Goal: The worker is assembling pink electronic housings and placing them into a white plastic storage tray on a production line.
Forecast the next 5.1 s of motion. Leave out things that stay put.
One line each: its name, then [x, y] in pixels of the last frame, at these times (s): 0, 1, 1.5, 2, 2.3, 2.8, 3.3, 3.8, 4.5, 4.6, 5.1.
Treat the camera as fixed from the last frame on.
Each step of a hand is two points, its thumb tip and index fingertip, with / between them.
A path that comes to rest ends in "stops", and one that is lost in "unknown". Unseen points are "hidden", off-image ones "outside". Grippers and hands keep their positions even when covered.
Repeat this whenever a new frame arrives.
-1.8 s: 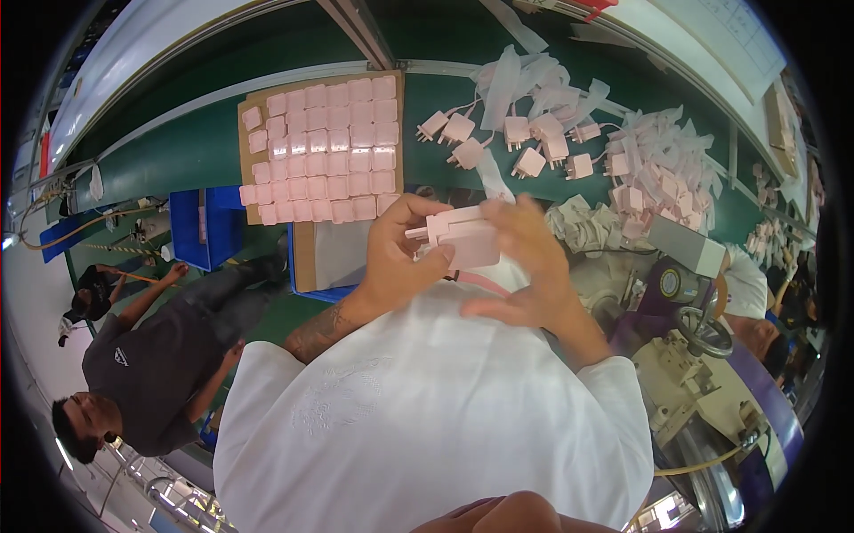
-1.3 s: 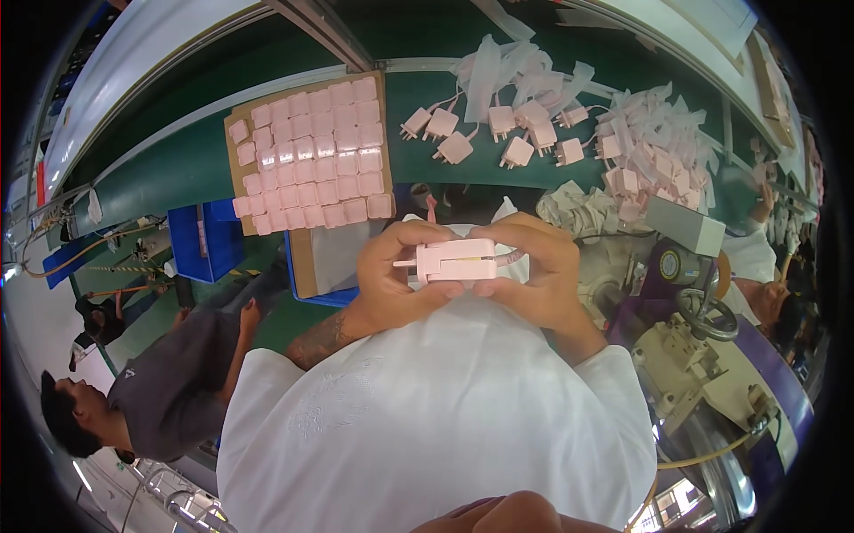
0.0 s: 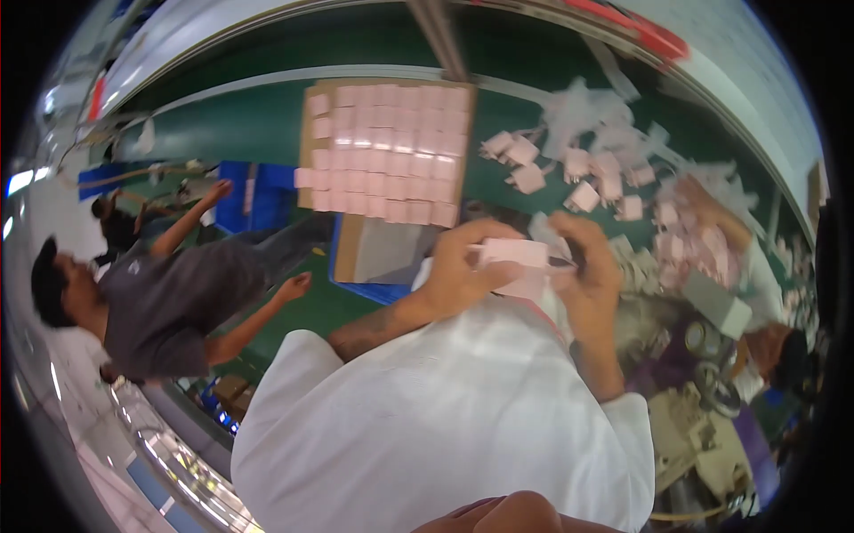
pink power adapter body with cable: [512, 252] [517, 250] [507, 273] [508, 279] [516, 258] [544, 257] [581, 266] [587, 253] [576, 176] [573, 177] [563, 182]
pink plastic housing cover: [520, 281] [504, 269] [505, 301] [504, 306] [508, 274] [536, 268] [574, 276] [583, 261] [586, 180] [583, 182] [569, 183]
left hand: [517, 271]/[516, 243] [493, 262]/[507, 227] [505, 286]/[519, 254] [509, 285]/[525, 267] [517, 284]/[521, 236] [544, 285]/[540, 239] [577, 275]/[573, 250] [592, 264]/[587, 247] [566, 153]/[581, 165] [566, 149]/[579, 162] [568, 151]/[569, 168]
right hand: [544, 267]/[548, 234] [512, 284]/[531, 242] [529, 284]/[531, 263] [527, 289]/[531, 278] [522, 286]/[536, 248] [539, 289]/[555, 245] [581, 287]/[600, 270] [581, 274]/[600, 274] [576, 196]/[591, 202] [574, 197]/[589, 203] [562, 195]/[576, 201]

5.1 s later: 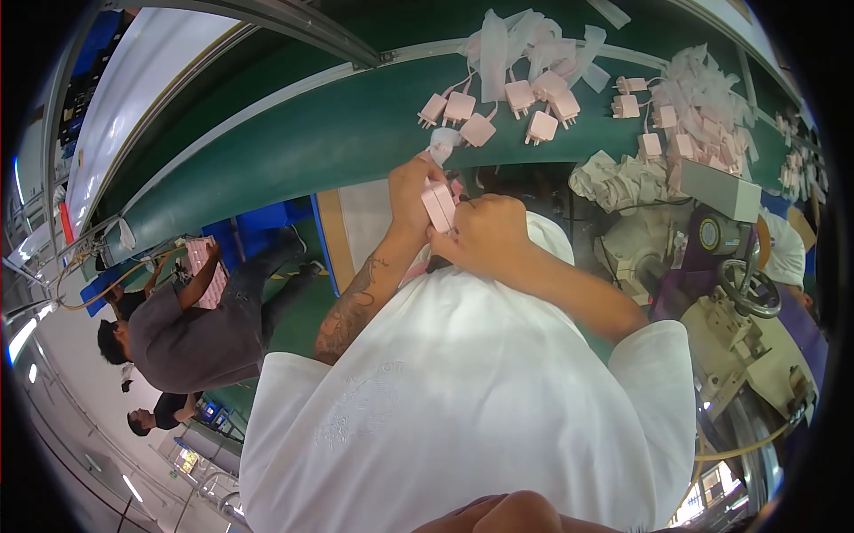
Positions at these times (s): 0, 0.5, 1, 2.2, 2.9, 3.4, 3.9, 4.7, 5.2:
pink power adapter body with cable: [435, 208] [430, 207] [429, 230] [399, 255] [336, 320] [349, 379] [364, 418] [331, 447] [293, 440]
pink plastic housing cover: [447, 205] [442, 203] [445, 231] [418, 257] [367, 337] [346, 371] [362, 413] [332, 446] [287, 440]
left hand: [424, 152]/[440, 178] [410, 156]/[431, 180] [419, 155]/[457, 196] [381, 171]/[431, 193] [315, 272]/[346, 275] [354, 389]/[352, 362] [377, 423]/[368, 402] [338, 448]/[330, 433] [297, 440]/[296, 425]
right hand: [439, 231]/[469, 227] [434, 235]/[465, 228] [439, 256]/[433, 197] [411, 288]/[393, 227] [339, 355]/[309, 313] [363, 390]/[335, 359] [369, 419]/[339, 409] [338, 451]/[321, 451] [297, 443]/[280, 439]

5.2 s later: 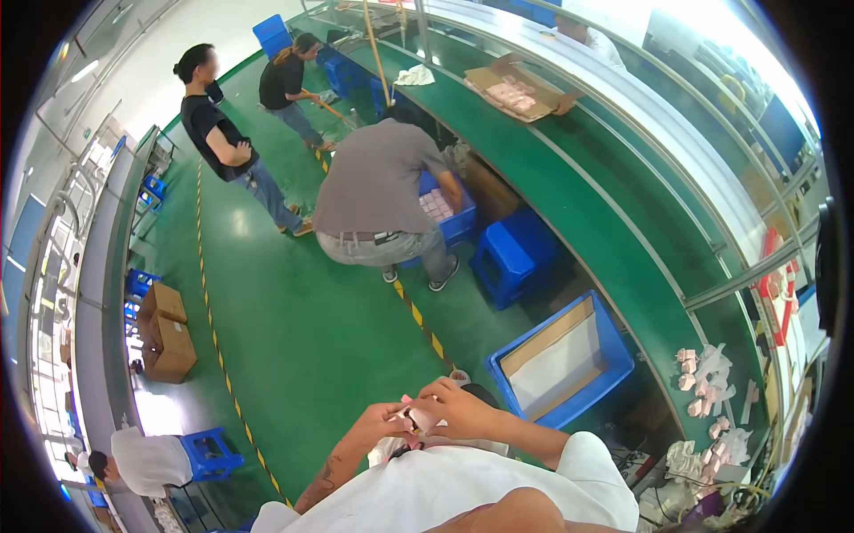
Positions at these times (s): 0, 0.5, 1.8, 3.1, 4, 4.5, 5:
pink power adapter body with cable: [407, 420] [409, 354] [399, 256] [443, 204] [399, 310] [434, 411] [432, 503]
pink plastic housing cover: [424, 416] [451, 312] [536, 194] hidden hidden hidden hidden
pink plastic housing cover: hidden hidden hidden [513, 112] [371, 209] [420, 394] [427, 492]
left hand: [410, 425]/[418, 411] [398, 355]/[409, 347] [393, 256]/[401, 254] [440, 200]/[437, 208] [406, 317]/[397, 313] [438, 414]/[424, 412] [440, 491]/[423, 498]
right hand: [432, 431]/[414, 403] [461, 314]/[449, 293] [534, 196]/[547, 191] [510, 116]/[511, 116] [387, 180]/[359, 222] [419, 377]/[401, 405] [418, 481]/[418, 501]

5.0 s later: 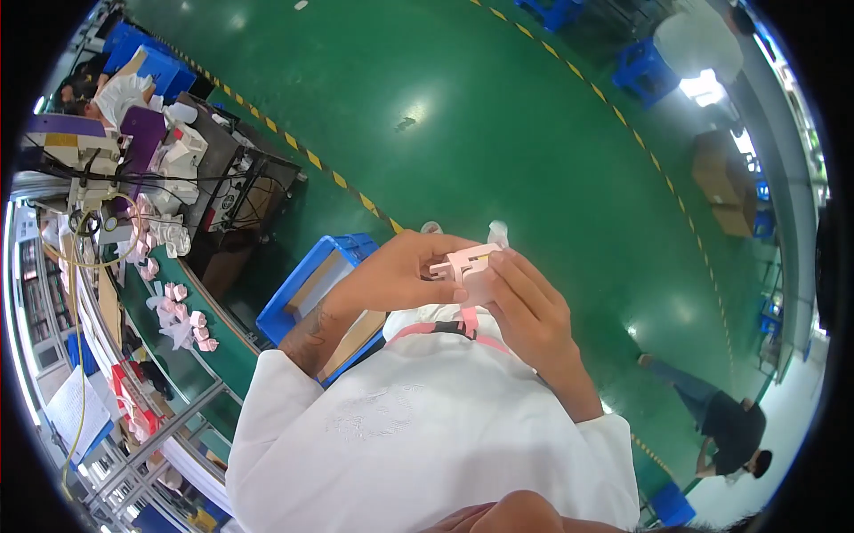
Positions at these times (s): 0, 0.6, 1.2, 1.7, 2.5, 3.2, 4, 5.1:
pink power adapter body with cable: [467, 260] [393, 121] [360, 77] [277, 116] [223, 217] [201, 187] [141, 290] [182, 288]
pink plastic housing cover: [480, 282] [408, 131] [375, 83] [290, 116] [232, 211] [205, 184] [142, 288] [182, 287]
left hand: [464, 298]/[479, 253] [386, 112]/[387, 92] [323, 46]/[347, 54] [225, 104]/[260, 97] [187, 233]/[198, 234] [186, 179]/[190, 189] [129, 295]/[130, 295] [214, 346]/[218, 359]
right hand: [495, 293]/[492, 274] [417, 97]/[404, 77] [340, 27]/[340, 38] [248, 89]/[242, 90] [201, 209]/[189, 223] [178, 171]/[176, 186] [179, 233]/[181, 231] [191, 213]/[195, 205]

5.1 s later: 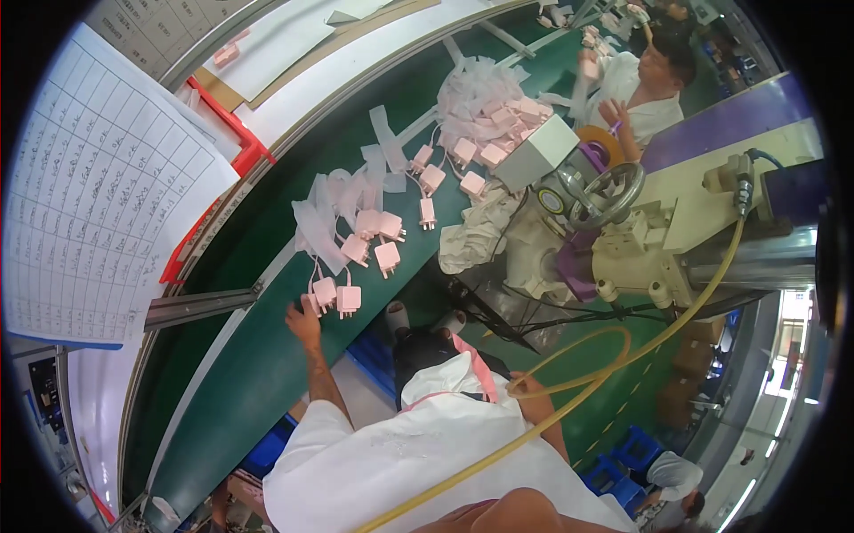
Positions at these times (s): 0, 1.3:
bunch of pink adapters with wrapped cables: [350, 247] [428, 174]
left hand: [308, 295]/[289, 296] [428, 206]/[392, 192]

